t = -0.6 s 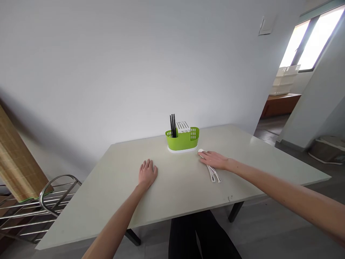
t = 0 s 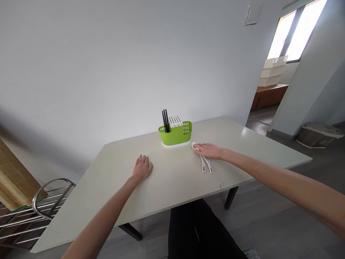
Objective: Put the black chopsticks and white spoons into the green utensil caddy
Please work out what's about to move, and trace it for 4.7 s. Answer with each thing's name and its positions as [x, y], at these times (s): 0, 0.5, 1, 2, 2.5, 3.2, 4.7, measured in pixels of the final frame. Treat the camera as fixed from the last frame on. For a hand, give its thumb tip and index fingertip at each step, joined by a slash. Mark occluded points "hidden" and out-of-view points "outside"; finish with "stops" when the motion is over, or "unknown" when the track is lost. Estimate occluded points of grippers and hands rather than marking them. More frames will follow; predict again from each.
white spoon: [201, 155] [198, 155] [197, 154] hidden hidden [168, 121] [154, 119]
left hand: [151, 163]/[149, 158] [149, 161]/[149, 152] [151, 160]/[152, 148] [177, 132]/[161, 121] [162, 129]/[162, 110] [163, 125]/[162, 126] [156, 117]/[155, 120]
right hand: [202, 151]/[200, 153] [203, 151]/[200, 154] [200, 152]/[196, 155] [180, 128]/[179, 130] [168, 123]/[167, 123] [172, 124]/[172, 121] [208, 136]/[208, 137]

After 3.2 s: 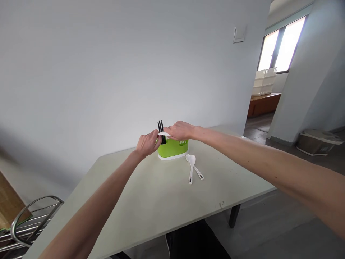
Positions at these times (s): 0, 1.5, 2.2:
white spoon: [163, 134] [149, 132] hidden
left hand: [158, 137]/[157, 138] [152, 129]/[151, 132] [159, 142]/[158, 143]
right hand: [168, 136]/[167, 133] [206, 147]/[206, 148] [209, 156]/[208, 157]

